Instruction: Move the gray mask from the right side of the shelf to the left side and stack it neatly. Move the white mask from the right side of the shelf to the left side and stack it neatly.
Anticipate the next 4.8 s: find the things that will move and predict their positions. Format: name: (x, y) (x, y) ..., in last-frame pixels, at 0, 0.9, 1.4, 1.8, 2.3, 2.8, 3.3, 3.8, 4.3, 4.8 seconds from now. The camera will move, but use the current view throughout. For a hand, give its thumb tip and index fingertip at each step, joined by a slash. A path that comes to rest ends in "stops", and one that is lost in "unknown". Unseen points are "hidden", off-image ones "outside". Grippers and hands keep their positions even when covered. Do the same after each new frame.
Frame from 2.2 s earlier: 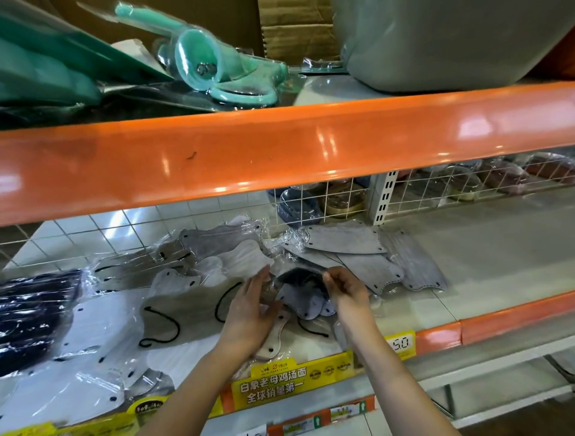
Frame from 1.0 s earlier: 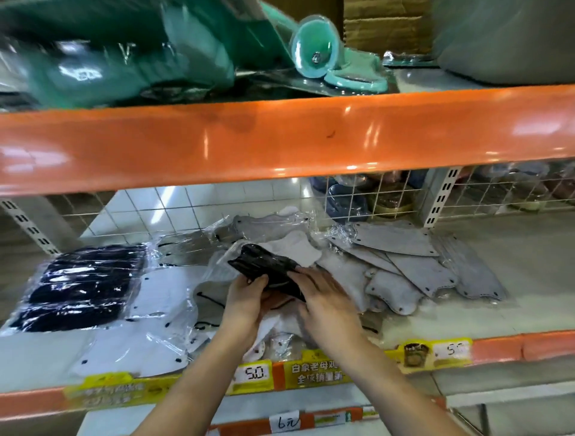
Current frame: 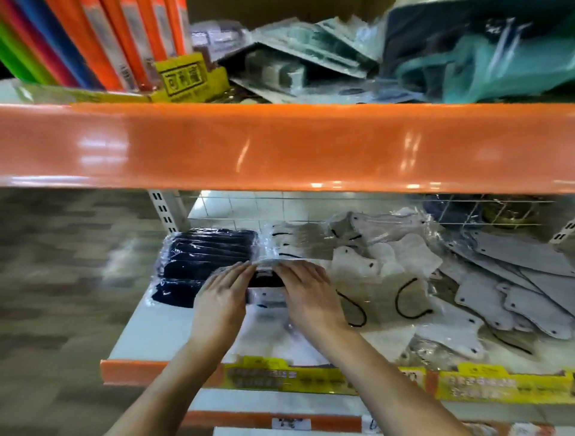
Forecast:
black mask in clear wrapper: (265, 277) (211, 294) (204, 297) (187, 299) stops
black mask in clear wrapper: hidden hidden hidden hidden hidden hidden hidden hidden (513, 276) (503, 305)
left hand: (237, 290)/(250, 268) (182, 309)/(187, 274) (212, 294)/(207, 293) (290, 302)/(288, 289) (433, 320)/(428, 301) (483, 317)/(469, 294) (473, 319)/(459, 296) (483, 320)/(477, 292) (503, 276)/(486, 242) (476, 287)/(477, 287)
right hand: (289, 300)/(277, 271) (201, 308)/(210, 279) (215, 300)/(217, 290) (298, 296)/(295, 281) (428, 328)/(430, 299) (483, 323)/(485, 310) (471, 327)/(490, 311) (494, 299)/(496, 302) (555, 262)/(541, 266) (532, 276)/(536, 294)

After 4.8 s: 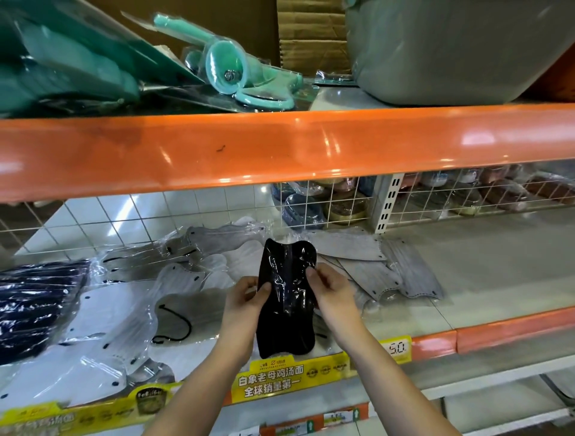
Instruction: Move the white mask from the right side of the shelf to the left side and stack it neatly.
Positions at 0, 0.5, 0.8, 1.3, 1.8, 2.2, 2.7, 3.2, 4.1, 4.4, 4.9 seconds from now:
black mask in clear wrapper: (287, 298) (251, 282) (244, 283) (212, 309) (123, 311) (64, 339) (57, 352) (55, 353) (5, 364) stops
taupe mask with black ear loops: (196, 315) (196, 315) (196, 315) (196, 315) (196, 315) (196, 315) (196, 315) (196, 315) (205, 314) (266, 312) (253, 318)
left hand: (269, 285)/(271, 284) (238, 290)/(237, 269) (198, 300)/(184, 256) (134, 306)/(148, 299) (16, 333)/(47, 311) outside outside outside (190, 332)/(196, 315) (254, 320)/(261, 303) (297, 325)/(298, 313)
right hand: (307, 267)/(306, 283) (290, 295)/(284, 287) (281, 289)/(269, 281) (210, 287)/(211, 277) (101, 363)/(79, 325) (24, 352)/outside (8, 368)/outside outside/(1, 356) (229, 311)/(234, 302) (292, 322)/(294, 298) (320, 320)/(340, 296)

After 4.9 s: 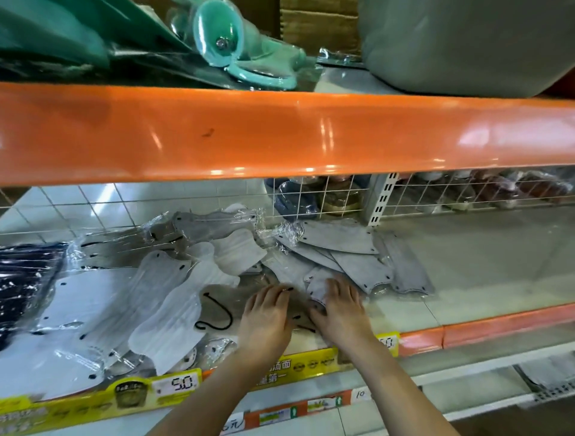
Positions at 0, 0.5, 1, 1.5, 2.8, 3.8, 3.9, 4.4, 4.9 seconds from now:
black mask in clear wrapper: hidden hidden (309, 251) (296, 285) (250, 292) (82, 306) (66, 310) (52, 333) (36, 336)
taupe mask with black ear loops: (241, 310) (237, 316) (210, 322) stops
left hand: (286, 318)/(287, 305) (284, 325)/(286, 303) (289, 293)/(290, 276) (274, 291)/(267, 281) (199, 293)/(209, 259) outside outside outside outside
right hand: (309, 312)/(330, 289) (324, 306)/(326, 291) (346, 252)/(349, 241) (347, 271)/(349, 266) (255, 287)/(255, 298) (52, 349)/(30, 316) (14, 347)/outside outside outside

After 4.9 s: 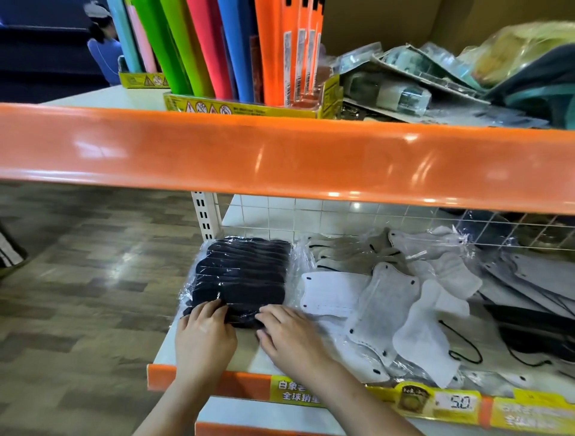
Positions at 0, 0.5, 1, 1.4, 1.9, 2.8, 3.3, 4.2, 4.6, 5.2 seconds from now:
black mask in clear wrapper: (241, 315) (238, 313) (207, 315) (207, 315) (207, 315) (207, 315) (207, 315) (207, 315) (207, 315) hidden
black mask in clear wrapper: (537, 333) (537, 333) (537, 333) (537, 333) (513, 327) (495, 321) (458, 300) (376, 290) (342, 289) (247, 307)
left hand: (222, 325)/(227, 320) (247, 317)/(242, 311) (397, 318)/(393, 305) (512, 338)/(502, 323) (507, 339)/(484, 322) (490, 288)/(499, 300) (491, 302)/(491, 291) (411, 289)/(391, 269) (347, 297)/(352, 285) (219, 309)/(234, 296)
right hand: (259, 331)/(254, 323) (263, 321)/(256, 316) (403, 314)/(391, 306) (508, 334)/(494, 321) (523, 344)/(510, 310) (573, 337)/(564, 324) (563, 304)/(547, 302) (460, 333)/(438, 300) (394, 318)/(377, 288) (283, 332)/(265, 304)

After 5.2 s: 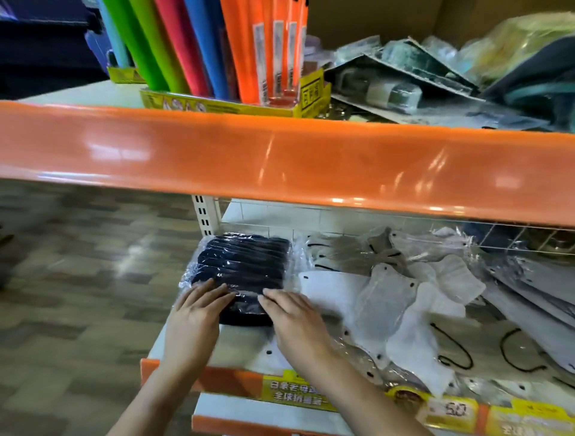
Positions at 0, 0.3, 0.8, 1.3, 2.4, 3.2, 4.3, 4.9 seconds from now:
black mask in clear wrapper: (244, 304) (239, 317) (238, 310) (203, 310) stops
black mask in clear wrapper: hidden hidden hidden hidden hidden hidden (468, 326) (369, 294)
left hand: (213, 306)/(229, 294) (208, 325)/(221, 316) (230, 320)/(224, 309) (304, 310)/(301, 299) (511, 356)/(504, 335) (512, 348)/(503, 334) (486, 303)/(485, 303) (395, 295)/(404, 293)
right hand: (276, 331)/(259, 303) (259, 339)/(252, 320) (248, 328)/(255, 302) (325, 315)/(322, 305) (518, 365)/(536, 344) outside/(559, 326) (565, 332)/(557, 327) (460, 343)/(433, 307)

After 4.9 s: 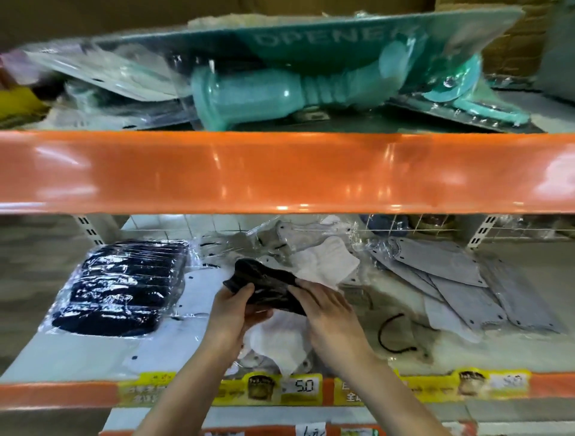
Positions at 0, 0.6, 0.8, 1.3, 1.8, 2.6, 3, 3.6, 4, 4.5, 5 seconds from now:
black mask in clear wrapper: (268, 286) (213, 290) (186, 296) (150, 320) (151, 326) (143, 324) (114, 326) (114, 326) hidden hidden hidden
left hand: (252, 285)/(261, 283) (188, 321)/(187, 282) (129, 318)/(156, 295) (73, 338)/(107, 311) (116, 337)/(117, 317) (116, 313)/(126, 300) (196, 303)/(208, 291) (345, 330)/(347, 311) (391, 328)/(389, 311) (404, 323)/(392, 316) (405, 325)/(394, 318)
right hand: (310, 324)/(292, 292) (218, 316)/(209, 280) (194, 322)/(176, 286) (135, 363)/(125, 327) (117, 337)/(134, 324) (121, 319)/(131, 311) (213, 299)/(217, 296) (368, 324)/(366, 306) (418, 322)/(417, 315) (431, 326)/(458, 306) (461, 351)/(458, 325)

